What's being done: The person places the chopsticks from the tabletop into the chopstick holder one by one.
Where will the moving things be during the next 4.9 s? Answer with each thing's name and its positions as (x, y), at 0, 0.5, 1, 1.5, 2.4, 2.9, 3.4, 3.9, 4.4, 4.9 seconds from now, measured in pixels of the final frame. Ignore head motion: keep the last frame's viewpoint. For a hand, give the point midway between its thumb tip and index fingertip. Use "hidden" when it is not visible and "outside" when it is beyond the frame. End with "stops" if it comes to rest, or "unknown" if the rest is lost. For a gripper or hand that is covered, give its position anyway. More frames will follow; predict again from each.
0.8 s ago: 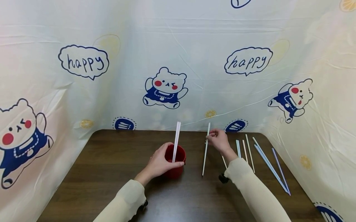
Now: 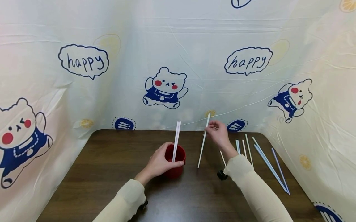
pale green chopstick: (204, 140) (202, 137) (200, 135) (199, 135) (197, 132) (198, 130) (196, 129) (193, 132) (188, 137) (180, 148)
right hand: (202, 127) (200, 122) (199, 121) (198, 120) (197, 118) (198, 115) (198, 115) (194, 120) (186, 127) (177, 137)

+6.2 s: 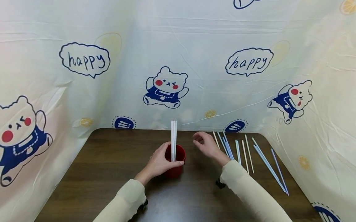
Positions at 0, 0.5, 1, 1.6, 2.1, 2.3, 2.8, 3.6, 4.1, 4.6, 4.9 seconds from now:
pale pink chopstick: (219, 148) (219, 148) (220, 151) (217, 152) (215, 158) (213, 157) (211, 141) (209, 121) (204, 120) (201, 125) (198, 129)
right hand: (188, 139) (205, 140) (211, 145) (213, 149) (209, 156) (208, 154) (207, 137) (202, 117) (196, 116) (191, 121) (190, 125)

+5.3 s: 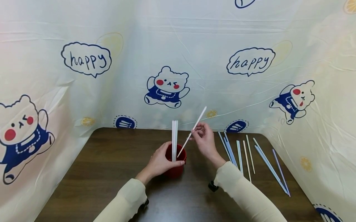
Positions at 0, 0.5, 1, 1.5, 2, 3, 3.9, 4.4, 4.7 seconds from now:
pale pink chopstick: (192, 131) (180, 144) (178, 144) hidden hidden hidden hidden hidden hidden
right hand: (188, 129) (175, 143) (174, 146) (187, 138) (201, 138) (221, 143) (220, 147) (217, 149) (215, 150)

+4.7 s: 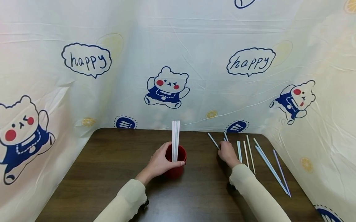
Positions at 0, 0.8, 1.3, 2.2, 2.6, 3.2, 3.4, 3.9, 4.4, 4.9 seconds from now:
light blue chopstick: (220, 150) (218, 161) (219, 160) (218, 148) (218, 141) (207, 124) (204, 120) (192, 126) (188, 133) (178, 146)
right hand: (215, 150) (213, 158) (214, 157) (215, 145) (216, 136) (205, 120) (201, 117) (188, 125) (183, 132) (173, 147)

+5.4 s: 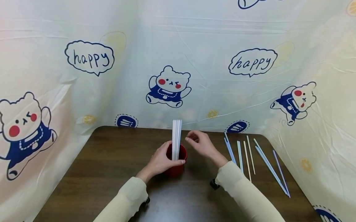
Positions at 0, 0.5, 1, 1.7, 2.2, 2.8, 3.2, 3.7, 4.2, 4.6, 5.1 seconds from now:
light blue chopstick: (232, 152) (232, 152) (232, 152) (236, 155) (236, 155) (233, 155) (229, 157) (220, 160) (216, 154) (219, 145) (206, 138)
blue chopstick: (231, 158) (231, 158) (231, 158) (231, 158) (231, 158) (231, 158) (229, 159) (220, 159) (211, 160) stops
lavender chopstick: (234, 162) (234, 162) (234, 162) (234, 162) (234, 162) (234, 162) (231, 164) (221, 166) (212, 167) stops
right hand: (181, 139) (202, 139) (223, 142) (234, 150) (232, 152) (231, 153) (229, 152) (221, 157) (217, 154) (219, 143) (212, 136)

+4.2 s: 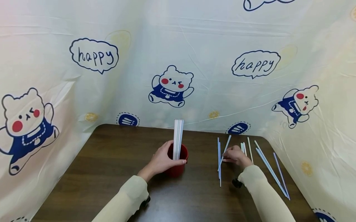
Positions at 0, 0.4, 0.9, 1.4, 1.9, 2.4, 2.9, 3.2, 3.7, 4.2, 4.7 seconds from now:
light blue chopstick: (224, 153) (225, 145) (219, 136) (217, 128) (216, 125) (213, 124) (209, 124) (205, 125) (202, 126) stops
right hand: (218, 155) (220, 144) (213, 137) (212, 129) (210, 127) (207, 126) (203, 126) (199, 127) (196, 128) stops

